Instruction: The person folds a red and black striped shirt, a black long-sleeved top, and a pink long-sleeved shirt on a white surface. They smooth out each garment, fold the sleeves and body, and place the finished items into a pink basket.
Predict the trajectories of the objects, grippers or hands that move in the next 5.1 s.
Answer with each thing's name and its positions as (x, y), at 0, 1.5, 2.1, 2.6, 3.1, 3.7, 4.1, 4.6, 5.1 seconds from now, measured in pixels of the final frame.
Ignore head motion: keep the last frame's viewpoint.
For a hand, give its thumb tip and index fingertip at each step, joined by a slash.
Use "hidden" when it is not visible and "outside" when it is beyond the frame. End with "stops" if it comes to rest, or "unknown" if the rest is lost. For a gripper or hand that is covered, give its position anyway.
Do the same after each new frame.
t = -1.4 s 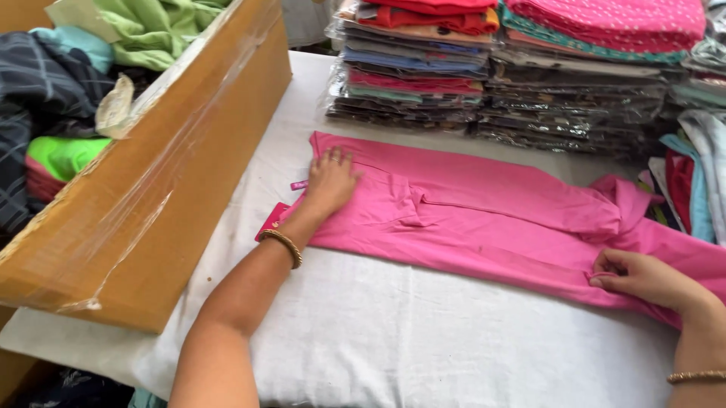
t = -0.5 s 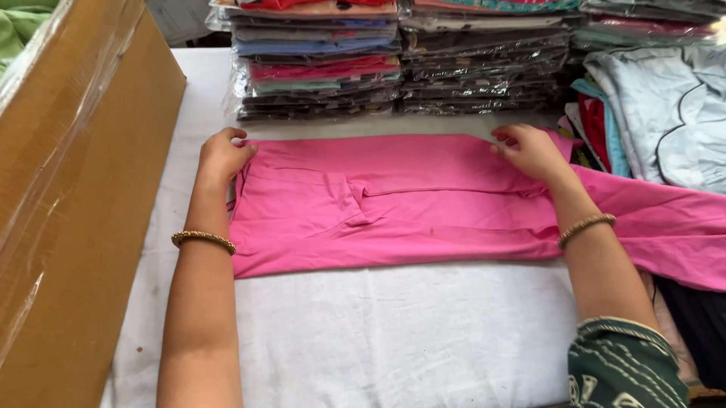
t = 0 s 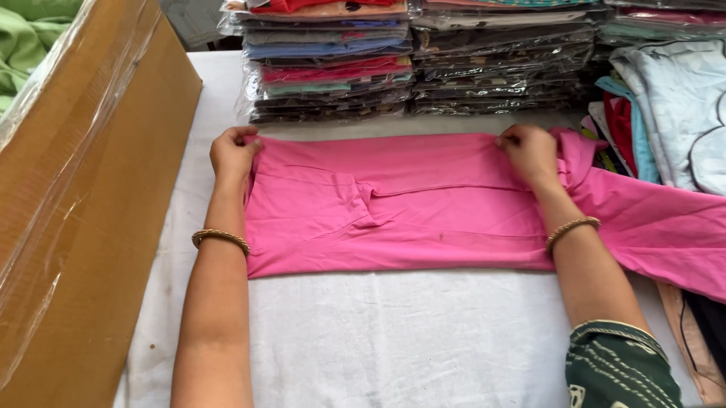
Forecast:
pink long-sleeved shirt: (465, 206) (454, 190) (461, 196) (452, 205) (441, 202) (464, 188) (457, 193) (463, 186) (457, 180)
left hand: (264, 141)/(259, 130) (241, 145)/(228, 139) (253, 138)/(245, 139) (337, 153)/(322, 132) (251, 139)/(249, 133) (341, 153)/(329, 131) stops
right hand: (497, 140)/(504, 134) (453, 151)/(451, 132) (469, 127)/(472, 124) (404, 165)/(400, 139) (404, 163)/(401, 137) (473, 148)/(480, 130) (614, 121)/(599, 112) (593, 131)/(593, 117) outside

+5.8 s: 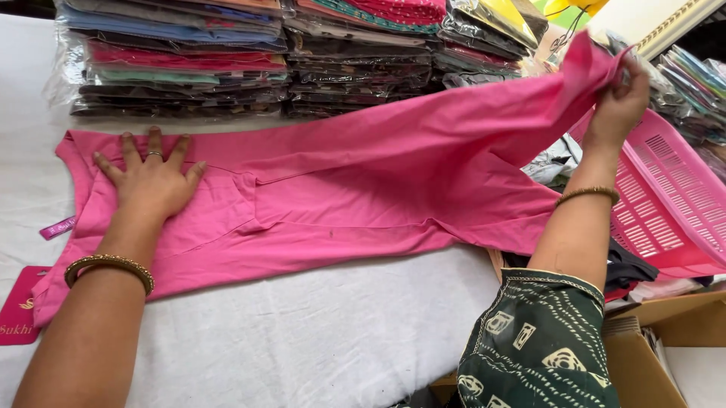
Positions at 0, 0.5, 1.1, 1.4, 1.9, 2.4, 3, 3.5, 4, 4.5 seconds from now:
left hand: (204, 163)/(185, 134) (209, 161)/(190, 134) (209, 163)/(190, 135) (212, 162)/(193, 135) (210, 162)/(196, 134) (212, 156)/(196, 128) (251, 174)/(243, 146) (255, 175)/(245, 145) stops
right hand: (610, 70)/(622, 58) (548, 149)/(540, 134) (567, 111)/(556, 97) (579, 89)/(577, 84) (591, 97)/(594, 89) (567, 154)/(571, 146) (566, 164)/(565, 150) (584, 151)/(581, 125) (559, 180)/(563, 164) (564, 135)/(562, 126)

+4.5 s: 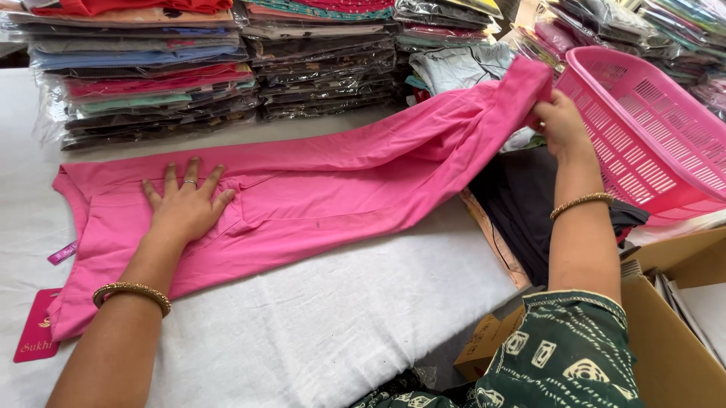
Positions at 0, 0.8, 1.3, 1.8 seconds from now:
pink long-sleeved shirt: (318, 190) (322, 194) (321, 194) (293, 203)
right hand: (529, 103)/(526, 94) (542, 118)/(560, 112) (501, 123)/(510, 119) (320, 166)/(318, 166)

